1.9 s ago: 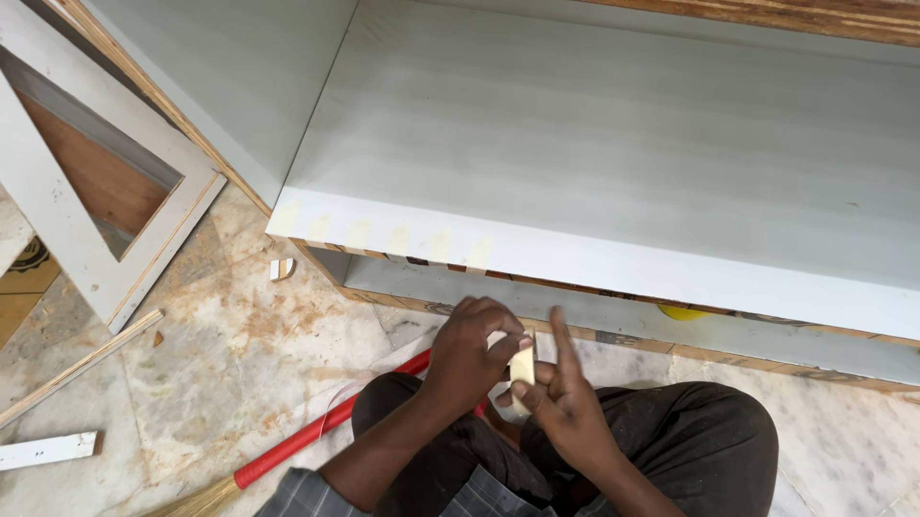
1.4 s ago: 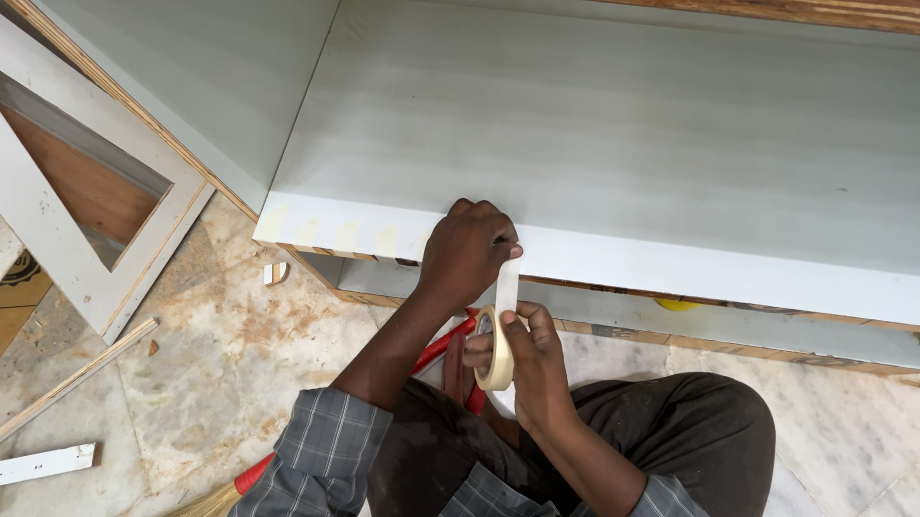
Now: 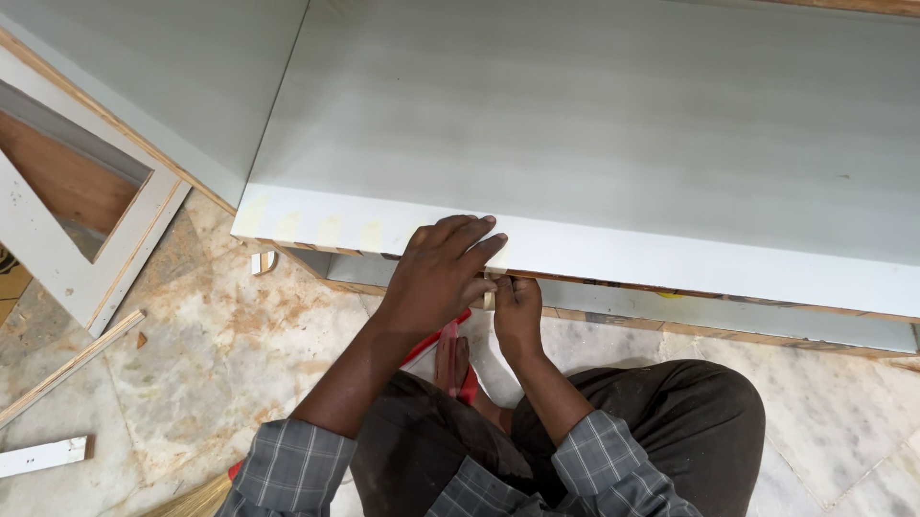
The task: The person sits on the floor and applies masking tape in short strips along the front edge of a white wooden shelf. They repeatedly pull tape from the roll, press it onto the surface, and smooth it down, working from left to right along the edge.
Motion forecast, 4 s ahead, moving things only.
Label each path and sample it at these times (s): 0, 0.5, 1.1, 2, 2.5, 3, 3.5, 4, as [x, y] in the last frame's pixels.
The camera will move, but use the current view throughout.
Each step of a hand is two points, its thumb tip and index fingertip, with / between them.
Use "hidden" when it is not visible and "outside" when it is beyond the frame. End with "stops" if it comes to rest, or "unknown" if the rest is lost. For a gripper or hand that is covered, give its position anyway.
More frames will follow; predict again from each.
roll of cream masking tape: [489, 293] [489, 296] [488, 299] [524, 366] [515, 335] [516, 311] [523, 285] hidden
left hand: [494, 288]/[498, 239] [482, 255]/[489, 236] [481, 239]/[484, 236] [546, 273]/[534, 273] [541, 243]/[531, 240] [548, 245]/[540, 174] [542, 298]/[545, 244] [526, 257]/[533, 248]
right hand: [499, 273]/[488, 266] [512, 264]/[508, 257] [510, 269]/[501, 261] [541, 334]/[531, 320] [534, 304]/[520, 295] [528, 293]/[513, 290] [539, 278]/[529, 268] [551, 265]/[547, 252]

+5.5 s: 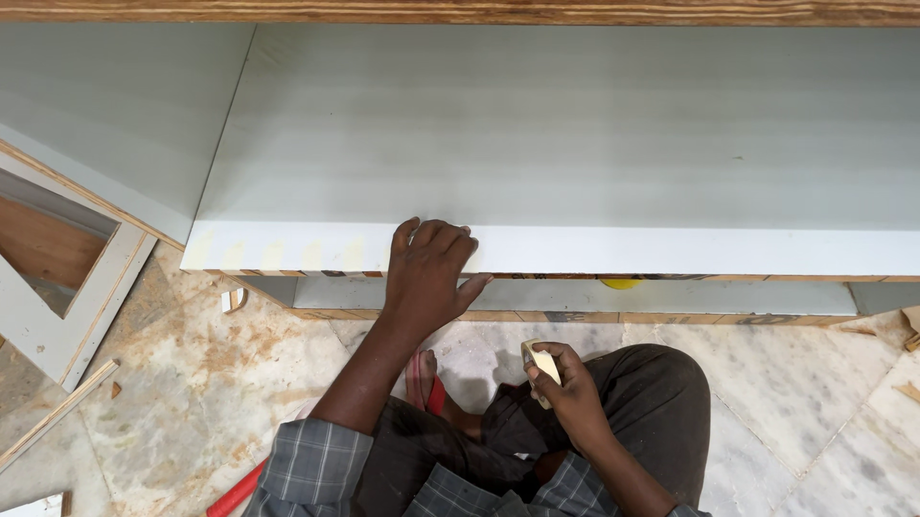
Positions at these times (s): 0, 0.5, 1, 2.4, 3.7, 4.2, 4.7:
roll of cream masking tape: [542, 372] [558, 377] [561, 391] [512, 373] [506, 351] [495, 342] [500, 320]
left hand: [486, 278]/[471, 245] [552, 282]/[537, 254] [617, 293]/[599, 254] [528, 265]/[512, 268] [522, 249]/[510, 241] [521, 234]/[506, 192] [514, 300]/[510, 254]
right hand: [529, 369]/[532, 352] [547, 373]/[550, 355] [549, 387]/[552, 366] [527, 342]/[513, 324] [520, 302]/[511, 317] [507, 311]/[506, 312] [508, 289]/[504, 285]

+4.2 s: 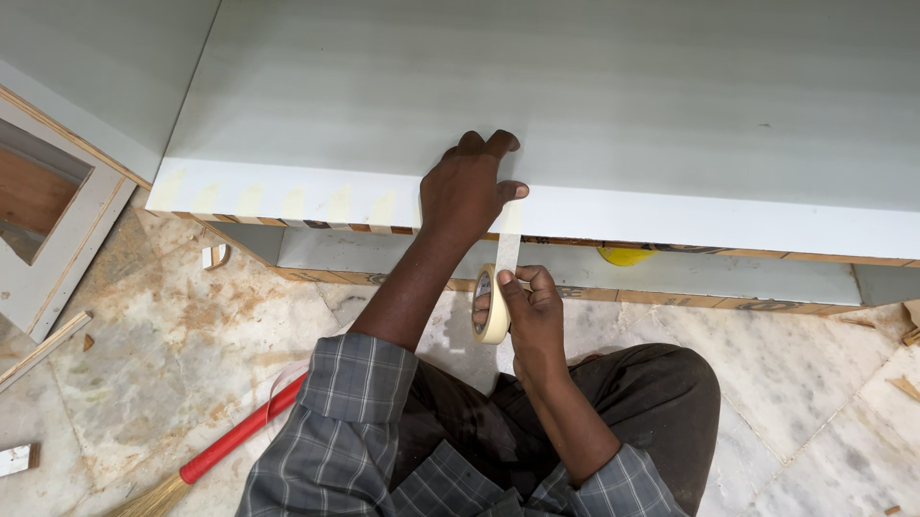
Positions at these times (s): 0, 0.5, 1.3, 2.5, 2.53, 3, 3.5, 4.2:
roll of cream masking tape: [490, 304] [496, 285] hidden [571, 375] [573, 376] [577, 381] [570, 383] [572, 387]
left hand: [524, 191]/[510, 145] [512, 260]/[512, 210] [506, 221]/[502, 225] [564, 293]/[545, 243] [568, 293]/[550, 244] [589, 309]/[586, 251] [570, 289]/[599, 253] [529, 274]/[563, 244]
right hand: [504, 271]/[504, 275] [506, 253]/[503, 249] [524, 228]/[524, 219] [568, 366]/[574, 332] [569, 367]/[575, 333] [575, 372]/[583, 338] [567, 378]/[574, 341] [567, 380]/[576, 343]

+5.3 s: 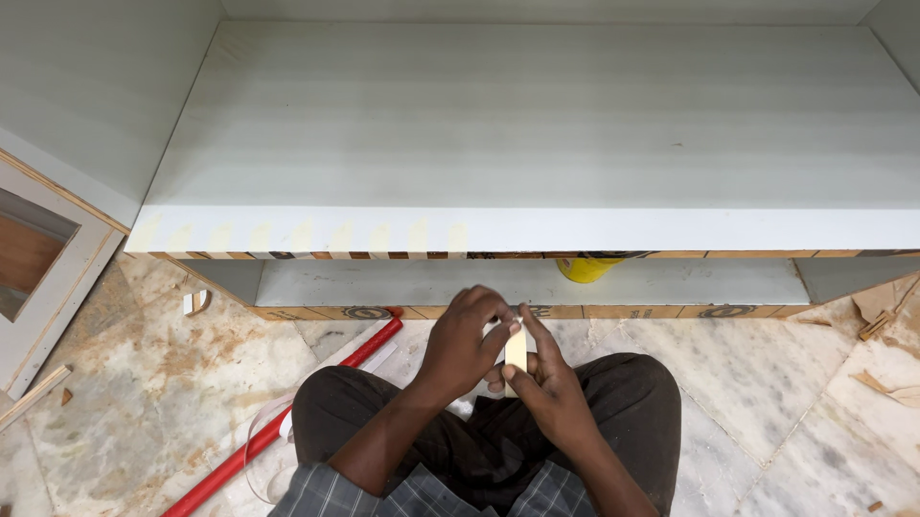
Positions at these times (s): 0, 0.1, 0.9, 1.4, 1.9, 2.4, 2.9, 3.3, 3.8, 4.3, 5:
roll of cream masking tape: [515, 359] [509, 336] [501, 326] [495, 320] [493, 317] [488, 311] [482, 299] [493, 296] [505, 293] [517, 290] [549, 393]
left hand: [515, 324]/[507, 322] [506, 294]/[496, 294] [505, 225]/[493, 226] [504, 224]/[492, 226] [502, 226]/[491, 219] [514, 209]/[485, 179] [497, 258]/[495, 205] [483, 243]/[494, 213] [486, 233]/[491, 218] [483, 227]/[487, 223] [464, 266]/[482, 244]
right hand: [505, 365]/[527, 308] [504, 336]/[537, 288] [507, 299]/[500, 284] [498, 294]/[494, 286] [501, 277]/[494, 285] [498, 278]/[493, 282] [492, 275]/[486, 273] [497, 265]/[497, 251] [506, 233]/[499, 229] [540, 263]/[540, 248] [571, 377]/[575, 351]

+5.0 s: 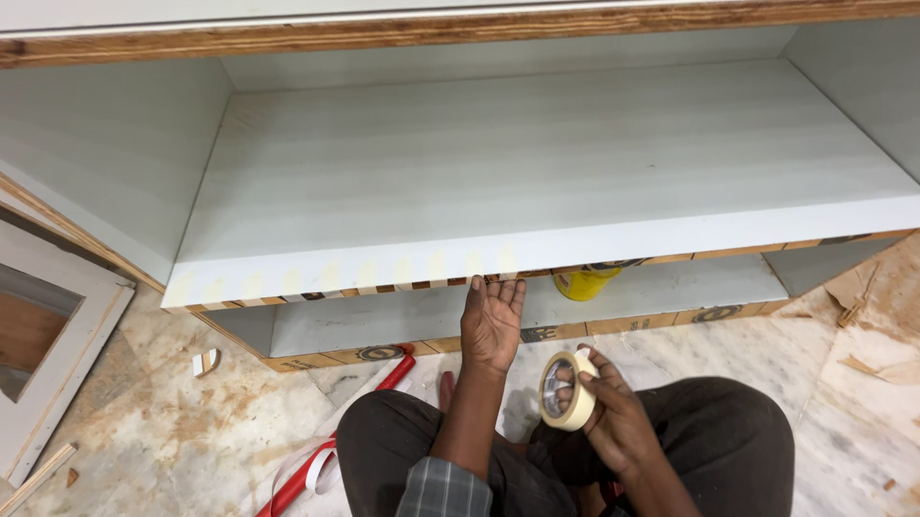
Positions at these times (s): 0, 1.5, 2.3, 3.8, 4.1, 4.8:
roll of cream masking tape: [566, 392] [494, 388] [530, 369] [528, 330] stops
left hand: [477, 281]/[488, 262] [226, 323]/[287, 276] [387, 287]/[431, 254] [528, 250]/[521, 250] [529, 250]/[523, 250] [530, 251]/[513, 212]
right hand: [585, 374]/[583, 351] [489, 377]/[496, 348] [527, 363]/[531, 332] [532, 298]/[523, 287] [532, 298]/[523, 286] [529, 304]/[520, 296]

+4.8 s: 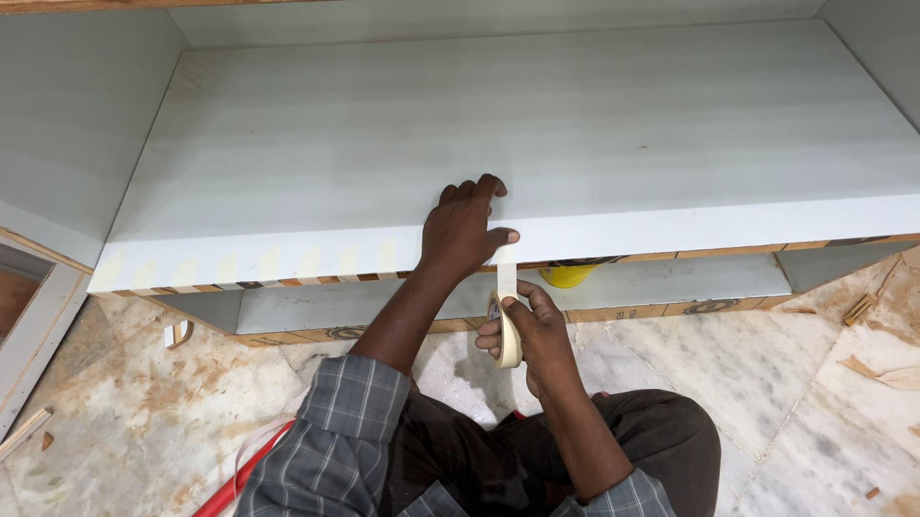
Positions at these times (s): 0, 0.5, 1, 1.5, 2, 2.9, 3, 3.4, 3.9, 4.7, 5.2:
roll of cream masking tape: [505, 330] [497, 333] [493, 329] [490, 328] [487, 308] [500, 298] [502, 297] [507, 293] [504, 282] [544, 353] [529, 325]
left hand: [512, 239]/[495, 196] [513, 268]/[500, 218] [487, 265]/[502, 234] [485, 264]/[500, 234] [474, 279]/[497, 236] [492, 240]/[493, 235] [493, 236]/[494, 238] [492, 261]/[490, 230] [502, 279]/[486, 230] [544, 309]/[534, 310] [532, 235]/[522, 238]
right hand: [508, 297]/[501, 287] [506, 299]/[492, 297] [504, 296]/[490, 297] [503, 297]/[489, 299] [495, 277]/[482, 284] [510, 245]/[506, 239] [512, 235]/[503, 234] [525, 258]/[508, 246] [531, 239]/[517, 231] [540, 335]/[562, 288] [538, 291]/[530, 279]

